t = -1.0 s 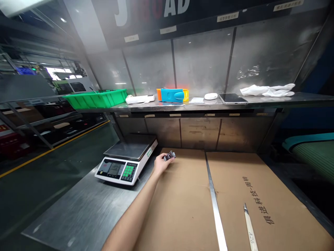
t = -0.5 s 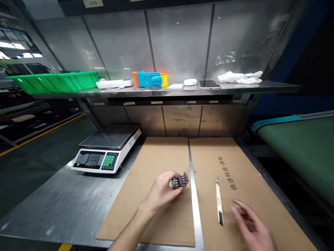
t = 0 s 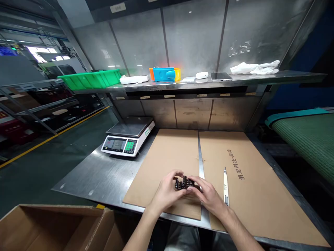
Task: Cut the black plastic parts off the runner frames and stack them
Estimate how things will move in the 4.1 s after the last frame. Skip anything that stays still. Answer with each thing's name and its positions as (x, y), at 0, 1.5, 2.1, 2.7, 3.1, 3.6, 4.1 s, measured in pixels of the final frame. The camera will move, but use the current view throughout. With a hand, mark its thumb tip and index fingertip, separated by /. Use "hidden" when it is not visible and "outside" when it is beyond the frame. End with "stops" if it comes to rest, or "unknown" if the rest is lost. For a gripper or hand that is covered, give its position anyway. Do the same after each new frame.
stack of black plastic parts: (184, 183) (200, 114) (194, 169) (197, 174) (205, 184) (201, 154) (209, 143)
left hand: (188, 192)/(185, 176) (210, 125)/(172, 78) (182, 197)/(198, 191) (193, 204)/(207, 201) (188, 193)/(195, 191) (204, 166)/(182, 130) (218, 156)/(186, 115)
right hand: (191, 188)/(187, 178) (229, 136)/(227, 102) (220, 192)/(213, 191) (215, 197)/(208, 197) (243, 177)/(245, 199) (224, 183)/(218, 144) (231, 179)/(228, 132)

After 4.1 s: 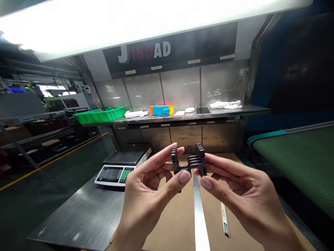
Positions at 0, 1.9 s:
stack of black plastic parts: (188, 162) outside
left hand: (191, 168)/(176, 146) outside
right hand: (201, 182)/(201, 155) outside/(185, 250)

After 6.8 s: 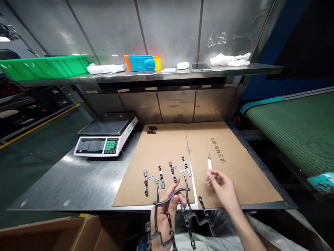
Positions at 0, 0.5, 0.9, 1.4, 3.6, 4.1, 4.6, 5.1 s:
white utility knife: (210, 169) (209, 164) (223, 181) (229, 190) (230, 196) (234, 209) (235, 209) (231, 202)
black plastic runner frame: (172, 197) (185, 213) (195, 224) (193, 224) (180, 216) (196, 240) (209, 241) (207, 239)
left hand: (177, 193)/(177, 179) (188, 209)/(188, 191) (190, 217)/(197, 194) (197, 226)/(197, 196) (190, 204)/(199, 204) (208, 231)/(209, 208) (204, 239)/(216, 212) (207, 229)/(212, 201)
right hand: (206, 173)/(205, 176) (206, 161)/(208, 166) (222, 173)/(215, 180) (214, 198)/(213, 192) (215, 202)/(208, 193) (217, 203)/(215, 207) (219, 201)/(217, 202) (229, 217)/(229, 205)

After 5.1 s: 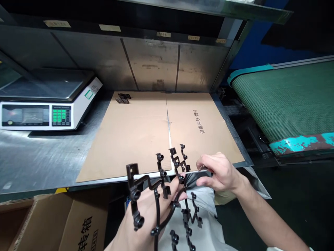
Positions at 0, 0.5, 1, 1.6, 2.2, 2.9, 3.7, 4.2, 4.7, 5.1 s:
white utility knife: (202, 170) (200, 170) (200, 170) (199, 170) (204, 175) (199, 202) (194, 167) (196, 164) (198, 156) (198, 155)
black plastic runner frame: (172, 208) (174, 212) (174, 212) (174, 211) (163, 202) (159, 175) (157, 172) (159, 176) (161, 178) (162, 178)
left hand: (175, 197)/(182, 173) (177, 203)/(185, 180) (179, 203)/(185, 178) (178, 203)/(183, 179) (171, 198)/(175, 176) (167, 168)/(169, 160) (160, 179)/(168, 190) (162, 184)/(171, 196) (166, 187)/(173, 199) (164, 187)/(174, 196)
right hand: (198, 185)/(200, 172) (190, 181)/(203, 172) (191, 182)/(203, 173) (191, 181)/(202, 173) (197, 184)/(206, 184) (186, 186)/(186, 203) (183, 148)/(178, 154) (186, 146)/(180, 150) stops

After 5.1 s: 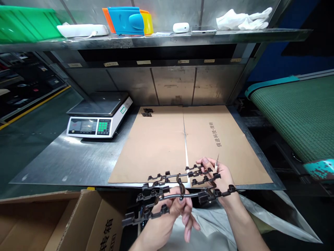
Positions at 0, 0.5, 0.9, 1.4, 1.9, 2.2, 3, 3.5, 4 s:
white utility knife: (216, 168) (209, 182) (222, 186) (226, 191) (226, 190) (225, 191) (223, 191) (222, 193) (224, 201)
black plastic runner frame: (181, 188) (184, 194) (190, 204) (200, 221) (201, 222) (200, 222) (198, 223) (197, 222) (190, 209)
left hand: (183, 196)/(192, 207) (186, 202)/(195, 186) unknown
right hand: (204, 159)/(198, 162) (200, 155)/(193, 154) (226, 184)/(222, 194) (216, 199)/(229, 201) (218, 202)/(230, 201) (218, 204)/(229, 200) (216, 203)/(228, 200) (216, 202)/(229, 203) (220, 212)/(229, 212)

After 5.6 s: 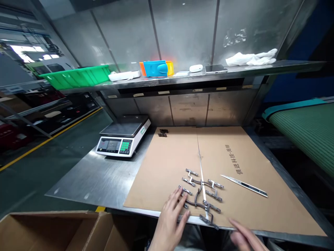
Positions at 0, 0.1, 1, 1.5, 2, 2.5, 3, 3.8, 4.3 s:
black plastic runner frame: (200, 196) (200, 197) (200, 193) (197, 201) (196, 203) (195, 203) (193, 205) (203, 215) (205, 219)
left hand: (188, 213)/(189, 193) (187, 215)/(189, 196) (200, 199)/(209, 195) (193, 208)/(200, 207) (192, 209)/(197, 212) (192, 210)/(199, 211) (194, 211)/(200, 211) (203, 233)/(213, 233) (208, 243)/(216, 239)

